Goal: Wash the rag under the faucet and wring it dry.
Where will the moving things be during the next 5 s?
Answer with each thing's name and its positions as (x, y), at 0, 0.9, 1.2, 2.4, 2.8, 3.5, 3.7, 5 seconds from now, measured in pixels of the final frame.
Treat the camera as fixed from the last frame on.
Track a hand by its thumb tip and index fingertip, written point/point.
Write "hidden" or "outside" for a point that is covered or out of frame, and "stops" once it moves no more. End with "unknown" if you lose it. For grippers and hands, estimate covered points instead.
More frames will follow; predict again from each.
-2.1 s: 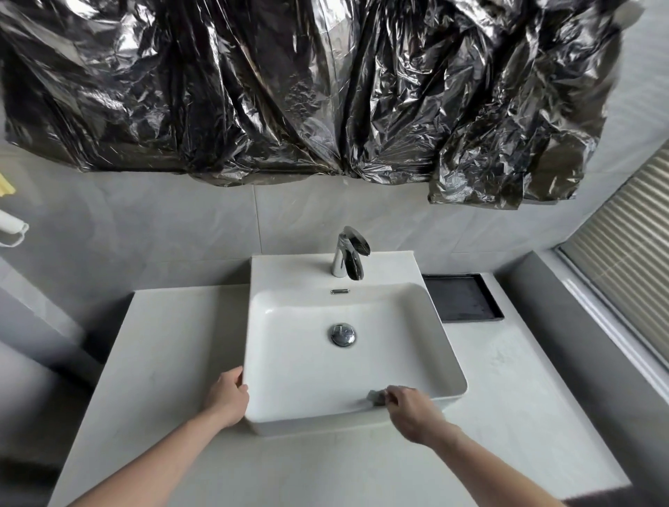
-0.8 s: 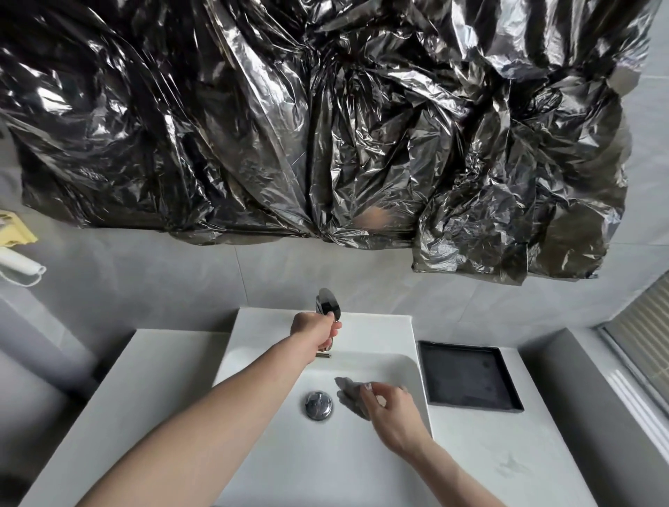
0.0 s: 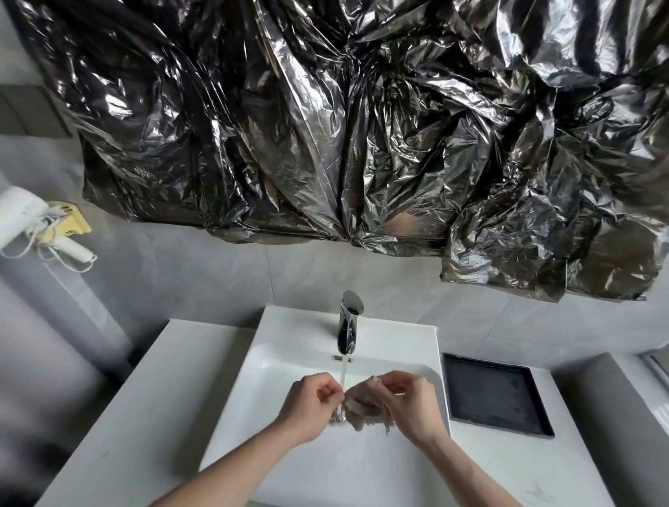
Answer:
gray patterned rag: (366, 405) (352, 395) (341, 411) (322, 388) (346, 391) (339, 368) (337, 371) (345, 371)
left hand: (340, 396)/(339, 399) (321, 369)/(300, 385) (320, 377)/(314, 382) (318, 353)/(321, 361) (337, 390)/(339, 369) (326, 370)/(320, 368) (324, 382)/(337, 359) (341, 371)/(340, 383)
right hand: (372, 383)/(375, 400) (371, 364)/(378, 379) (366, 367)/(371, 381) (347, 380)/(344, 388) (344, 367)/(340, 372) (343, 380)/(342, 381) (340, 382)/(336, 381) (353, 389)/(351, 380)

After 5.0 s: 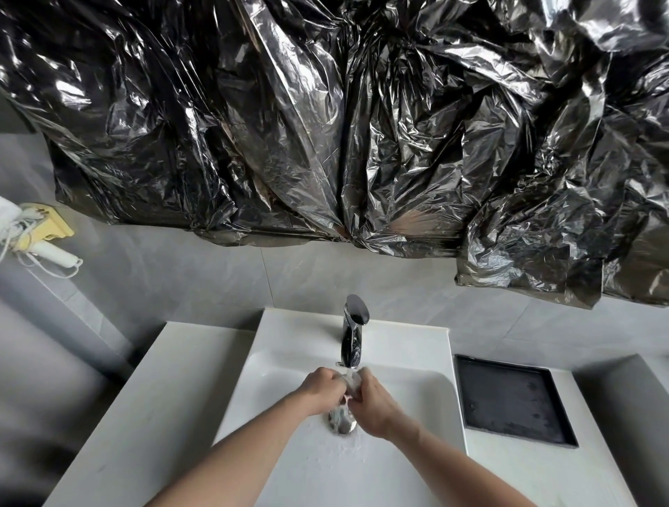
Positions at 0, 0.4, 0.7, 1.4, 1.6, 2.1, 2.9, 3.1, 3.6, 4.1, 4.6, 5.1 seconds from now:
gray patterned rag: (350, 384) (348, 388) (354, 394) (352, 379) (355, 383) (352, 385) (351, 391) (350, 388) (349, 394) (351, 399) (350, 396) (348, 385)
left hand: (345, 385)/(344, 398) (339, 366)/(345, 386) (343, 399)/(353, 406) (350, 375)/(348, 379) (350, 376)/(344, 383) (346, 368)/(343, 375) (342, 367)/(333, 389) (337, 387)/(344, 386) (317, 378)/(331, 379) (341, 396)/(348, 387) (349, 374)/(347, 374) (340, 376)/(340, 381)
right hand: (359, 402)/(356, 393) (348, 382)/(343, 391) (348, 377)/(346, 391) (344, 383)/(344, 385) (348, 399)/(354, 380) (360, 371)/(359, 394) (360, 374)/(360, 391) (367, 377)/(365, 391) (374, 362)/(370, 373) (361, 369)/(357, 380) (355, 369)/(337, 380) (353, 372)/(346, 381)

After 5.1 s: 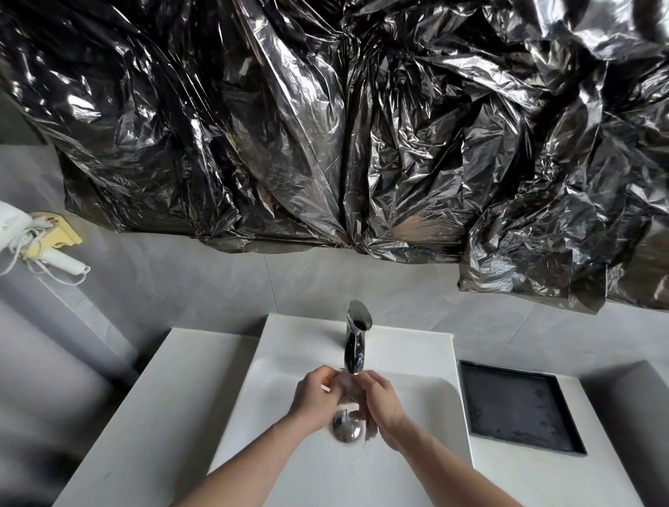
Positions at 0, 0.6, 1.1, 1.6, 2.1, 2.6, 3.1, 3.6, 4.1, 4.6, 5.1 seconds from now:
gray patterned rag: (351, 391) (350, 403) (364, 388) (386, 411) (370, 390) (373, 398) (377, 407) (376, 412) (375, 418) (374, 423) (366, 434)
left hand: (344, 382)/(344, 387) (322, 389)/(335, 379) (336, 358)/(366, 319) (343, 424)/(385, 387) (342, 386)/(360, 368) (337, 411)/(345, 402) (353, 425)/(391, 384) (341, 400)/(346, 408) (346, 437)/(349, 434) (349, 434)/(365, 405) (353, 439)/(347, 446)
right hand: (357, 378)/(349, 387) (341, 392)/(342, 399) (356, 407)/(360, 398) (369, 444)/(372, 422) (360, 440)/(365, 427) (374, 422)/(365, 422) (362, 452)/(386, 425) (376, 424)/(377, 435) (383, 427)/(365, 433) (365, 485)/(377, 450) (386, 447)/(373, 455)

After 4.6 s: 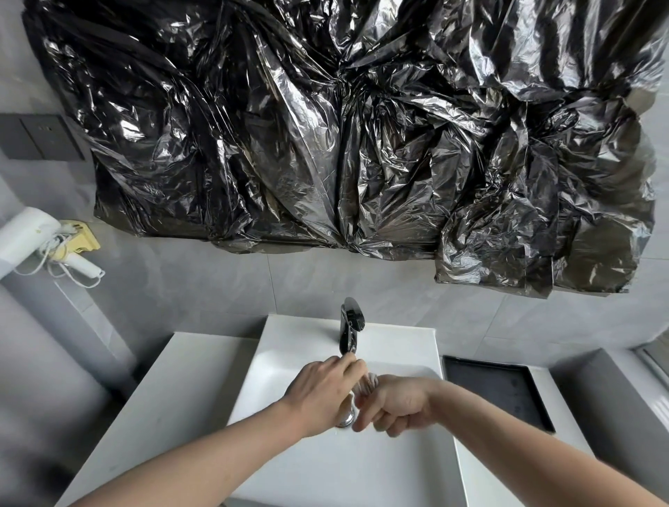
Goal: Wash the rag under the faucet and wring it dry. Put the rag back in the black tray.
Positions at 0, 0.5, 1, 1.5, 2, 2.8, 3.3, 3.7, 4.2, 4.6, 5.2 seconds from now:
gray patterned rag: (366, 386) (360, 399) (358, 416) (363, 430) (356, 455) outside outside outside outside outside outside
left hand: (345, 399)/(358, 374) (349, 404)/(343, 410) (355, 431)/(344, 426) (338, 424)/(338, 434) (307, 439)/(325, 446) outside/(313, 495) outside outside outside outside outside
right hand: (359, 432)/(368, 402) (376, 409)/(366, 415) (372, 428)/(367, 407) (357, 443)/(371, 447) (396, 441)/(392, 471) (409, 495)/(411, 503) outside outside outside outside outside

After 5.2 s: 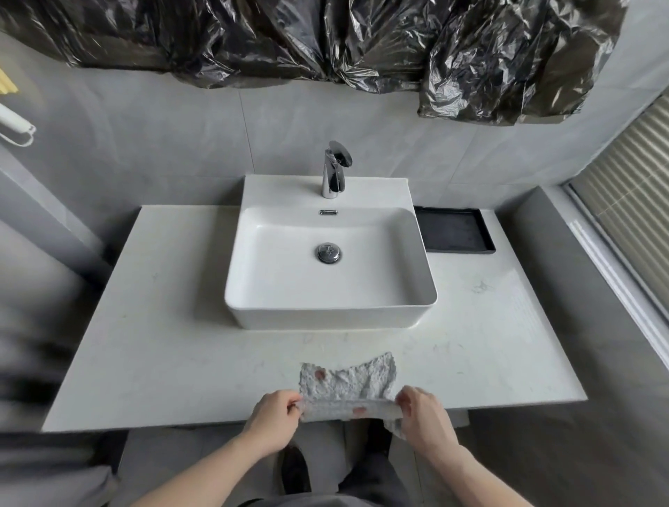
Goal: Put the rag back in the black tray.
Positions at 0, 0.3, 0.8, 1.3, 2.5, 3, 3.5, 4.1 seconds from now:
gray patterned rag: (348, 391) (346, 387) (346, 385) (342, 383) (339, 376) (437, 328) (490, 276) (476, 242)
left hand: (298, 404)/(295, 419) (297, 381)/(296, 395) (313, 421)/(324, 399) (310, 421)/(322, 403) (317, 375)/(321, 341) (432, 311)/(421, 311) (478, 276)/(470, 266) (466, 239)/(460, 229)
right hand: (407, 410)/(398, 408) (389, 363)/(387, 364) (385, 380)/(396, 361) (379, 368)/(383, 372) (357, 374)/(354, 368) (452, 315)/(448, 316) (505, 274)/(502, 266) (487, 238)/(484, 236)

